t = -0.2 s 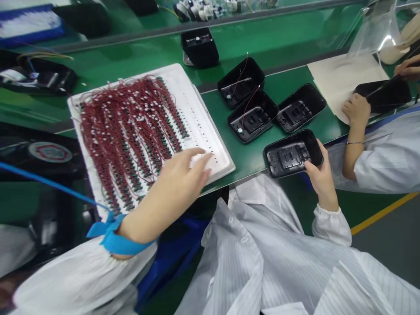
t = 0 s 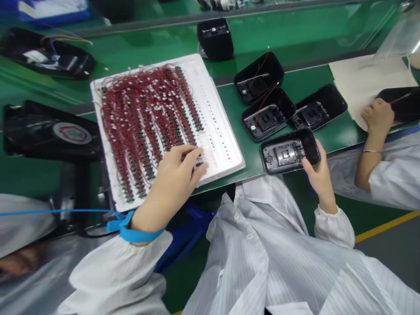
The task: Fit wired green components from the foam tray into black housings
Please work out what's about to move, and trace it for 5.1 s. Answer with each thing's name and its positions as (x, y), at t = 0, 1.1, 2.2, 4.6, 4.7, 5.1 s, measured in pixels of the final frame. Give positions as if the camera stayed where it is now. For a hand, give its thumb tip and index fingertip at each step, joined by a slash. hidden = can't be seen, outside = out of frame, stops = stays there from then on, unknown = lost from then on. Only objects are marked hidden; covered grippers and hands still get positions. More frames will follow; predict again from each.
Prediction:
black plastic housing: (290, 152) (278, 149) stops
left hand: (201, 162)/(203, 150) (161, 99)/(180, 111) (256, 194)/(266, 171) (274, 172)/(276, 167) stops
right hand: (302, 159)/(314, 139) (317, 160)/(313, 151) (270, 176)/(267, 181) (297, 118)/(300, 120) (296, 116)/(302, 117) (300, 122)/(304, 119)

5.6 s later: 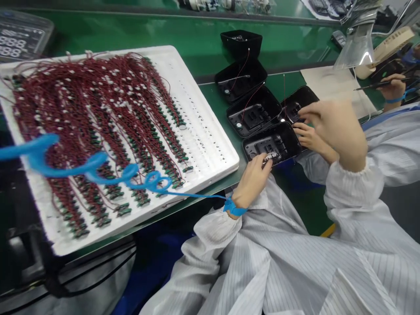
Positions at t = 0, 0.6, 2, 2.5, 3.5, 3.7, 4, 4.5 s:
green component with red wire: hidden hidden hidden hidden (259, 171) (262, 170) (267, 167) hidden
left hand: (268, 168)/(272, 162) (170, 164)/(161, 153) unknown
right hand: (300, 123)/(290, 126) (247, 169)/(240, 170) (262, 180)/(255, 182) (275, 187)/(263, 176) (266, 171)/(261, 174) (270, 171)/(262, 176) (274, 170)/(261, 173) unknown

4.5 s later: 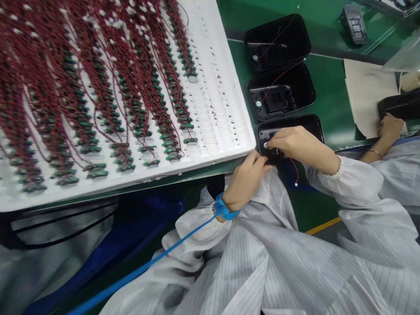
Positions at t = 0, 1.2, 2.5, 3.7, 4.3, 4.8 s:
black plastic housing: (290, 136) (289, 135) (299, 118) (301, 114) (333, 112) (340, 103)
green component with red wire: hidden (264, 146) (262, 145) (260, 145) (300, 136) (314, 121)
left hand: (271, 166)/(267, 161) (273, 167)/(264, 145) (267, 168)/(261, 148) (264, 166)/(258, 147) (300, 157)/(301, 136) (291, 173)/(299, 157)

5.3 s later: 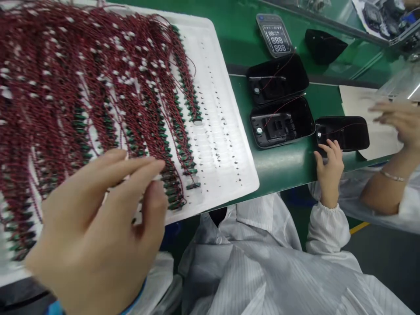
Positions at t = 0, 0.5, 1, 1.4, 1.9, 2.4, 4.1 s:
black plastic housing: (282, 123) (282, 123) (283, 118) (280, 120) (280, 120) hidden (330, 121)
black plastic housing: (278, 80) (278, 80) (278, 80) (278, 80) (276, 74) hidden (337, 88)
right hand: (317, 151)/(317, 146) (298, 136)/(285, 131) (268, 128)/(255, 128) (272, 106)/(259, 108) (271, 88)/(263, 97) unknown

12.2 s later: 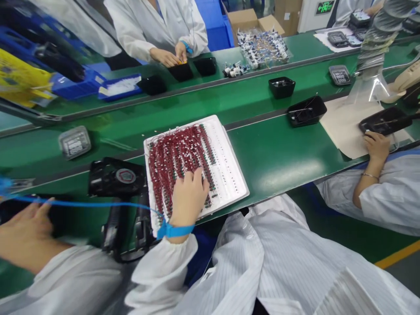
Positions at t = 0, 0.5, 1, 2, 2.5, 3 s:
left hand: (205, 180)/(203, 171) (200, 130)/(202, 129) (195, 132)/(197, 124) (187, 132)/(189, 129) (191, 134)/(190, 129) (191, 134)/(190, 129)
right hand: (376, 135)/(372, 134) (360, 136)/(357, 136) (379, 138)/(380, 140) (372, 137)/(367, 136) unknown

